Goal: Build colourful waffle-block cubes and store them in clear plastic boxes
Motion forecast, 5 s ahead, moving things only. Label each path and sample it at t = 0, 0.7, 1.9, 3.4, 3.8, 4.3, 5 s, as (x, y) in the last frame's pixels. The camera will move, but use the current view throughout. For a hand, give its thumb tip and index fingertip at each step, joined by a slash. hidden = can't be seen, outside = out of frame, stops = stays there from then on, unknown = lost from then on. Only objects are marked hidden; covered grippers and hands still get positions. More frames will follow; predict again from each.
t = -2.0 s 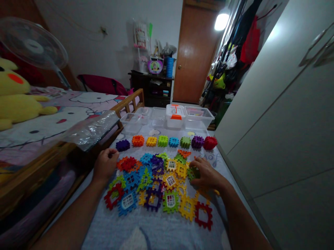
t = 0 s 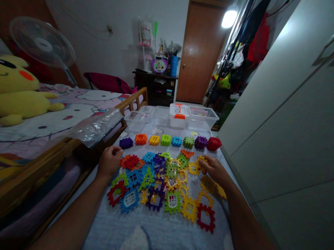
yellow square waffle block: (195, 167) (191, 169) (192, 171) (170, 148) (154, 137) stops
right hand: (198, 161)/(200, 166) (204, 169)/(200, 165) (201, 176)/(197, 163) (171, 154)/(167, 143) (154, 142)/(155, 134) (151, 145)/(155, 137) (183, 165)/(179, 156)

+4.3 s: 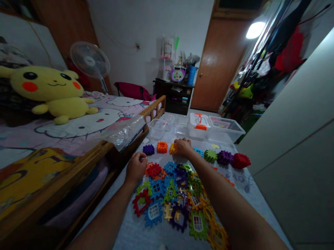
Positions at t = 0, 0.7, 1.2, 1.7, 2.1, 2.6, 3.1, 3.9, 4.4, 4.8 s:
green square waffle block: (195, 185) (195, 185) (199, 181) (198, 191) stops
yellow block with white square window: hidden hidden hidden (196, 175) (196, 175) (208, 176) (206, 176) (218, 178) (228, 181) (228, 181)
green square waffle block: (206, 176) (206, 176) (206, 176) (206, 176) (206, 175) (215, 181) (215, 182) (214, 184) (204, 183) (204, 179)
right hand: (172, 154)/(175, 146) (208, 183)/(204, 171) (205, 185)/(201, 184) (212, 179)/(207, 174) (208, 182)/(205, 170) (219, 186)/(216, 183) (208, 183)/(209, 175) (218, 193)/(211, 177) (208, 193)/(204, 179) (200, 200)/(195, 184)

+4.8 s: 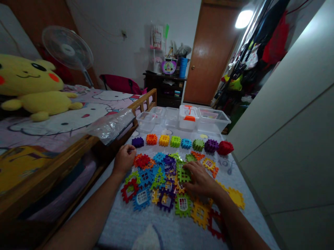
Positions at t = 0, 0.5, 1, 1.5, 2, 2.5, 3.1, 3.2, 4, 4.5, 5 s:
green square waffle block: (184, 176) (184, 175) (200, 142) stops
green square waffle block: (191, 166) (191, 162) (191, 159) (191, 159) (190, 159) (194, 158) (194, 163) (195, 164) (196, 172) (191, 167) (196, 171)
green square waffle block: (181, 167) (181, 167) (181, 167) (181, 167) (181, 167) (181, 167) (181, 167) (181, 167) (192, 158) (192, 165) (196, 169)
right hand: (187, 184)/(182, 171) (186, 186)/(182, 171) (203, 146)/(201, 137) (200, 146)/(199, 137) (193, 165)/(191, 162) (198, 162)/(196, 162) (194, 166)/(190, 162) (189, 167)/(186, 161) (196, 161)/(197, 161) (192, 171)/(192, 163) (198, 175)/(196, 165)

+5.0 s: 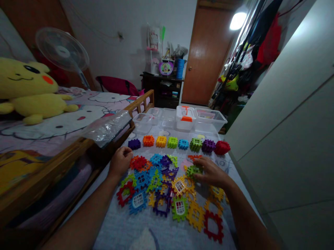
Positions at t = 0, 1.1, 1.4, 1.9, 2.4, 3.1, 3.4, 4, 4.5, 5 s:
yellow block with white square window: (206, 164) (206, 164) (206, 164) (206, 164) (206, 164) (209, 169) (204, 173) stops
green square waffle block: (193, 172) (197, 141) stops
green square waffle block: (193, 169) (198, 139) stops
solid yellow waffle block: (232, 197) (232, 197) (232, 197) (232, 197) (232, 197) (232, 197) (232, 197) (235, 201) (231, 188) (230, 183)
right hand: (195, 175)/(193, 165) (200, 145)/(197, 135) (198, 145)/(195, 138) (214, 160)/(211, 152) (204, 167)/(205, 159) (206, 173)/(204, 162) (222, 173)/(219, 165) (236, 197)/(236, 194) (231, 192)/(230, 187) (225, 188)/(222, 177)

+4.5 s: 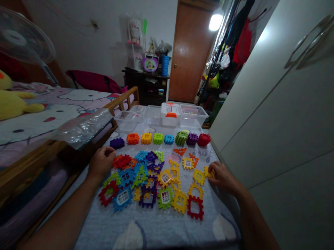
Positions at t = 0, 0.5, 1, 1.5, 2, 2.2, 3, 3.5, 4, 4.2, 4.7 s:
solid yellow waffle block: (210, 173) (209, 170) (204, 170) (208, 168) (208, 168) (208, 168) (163, 143) (145, 135) stops
yellow square waffle block: (199, 176) (199, 176) (203, 172) (207, 170) (207, 170) (207, 170) (161, 145) (145, 137) hidden hidden hidden
left hand: (115, 152)/(114, 153) (115, 153)/(114, 153) (115, 153)/(114, 153) (115, 152)/(114, 153) (115, 153)/(114, 153) (115, 152)/(114, 153) (114, 153)/(115, 153) (113, 153)/(114, 153) (114, 154)/(115, 153) (117, 158)/(120, 154) (123, 167)/(125, 154)
right hand: (210, 177)/(210, 173) (206, 175)/(204, 166) (207, 169)/(208, 170) (211, 174)/(211, 172) (207, 173)/(206, 162) (207, 173)/(206, 163) (160, 149)/(161, 140) (142, 140)/(146, 134) (164, 146)/(164, 139) (186, 156)/(186, 153) (197, 156)/(197, 155)

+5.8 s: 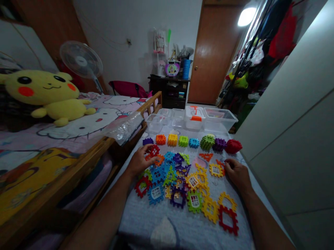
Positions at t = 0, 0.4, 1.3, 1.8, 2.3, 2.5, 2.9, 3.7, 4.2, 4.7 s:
red square waffle block: (153, 151) (181, 166) (184, 168) (184, 168) (184, 168) (184, 168) (187, 155) (192, 162) (233, 144) (234, 144)
red arch-frame waffle block: (143, 186) (145, 183) (147, 178) (148, 180) (148, 170) (158, 165) (152, 181) stops
blue square waffle block: (158, 174) (158, 174) (158, 174) (158, 174) (158, 174) (158, 174) (158, 173) (158, 172) (151, 168) (151, 169)
left hand: (157, 157)/(155, 146) (180, 174)/(184, 157) (143, 187)/(148, 169) (143, 185)/(150, 175) (146, 173)/(150, 166) (159, 171)/(160, 164) (165, 162)/(164, 158) (159, 180)/(160, 164) (157, 169)/(155, 158) (157, 170)/(152, 158)
right hand: (226, 163)/(224, 163) (226, 164)/(224, 163) (226, 164)/(224, 163) (225, 164)/(224, 163) (213, 164)/(211, 163) (186, 175)/(183, 162) (182, 162)/(181, 152) (192, 167)/(189, 159) (238, 144)/(236, 139) (235, 147)/(234, 137)

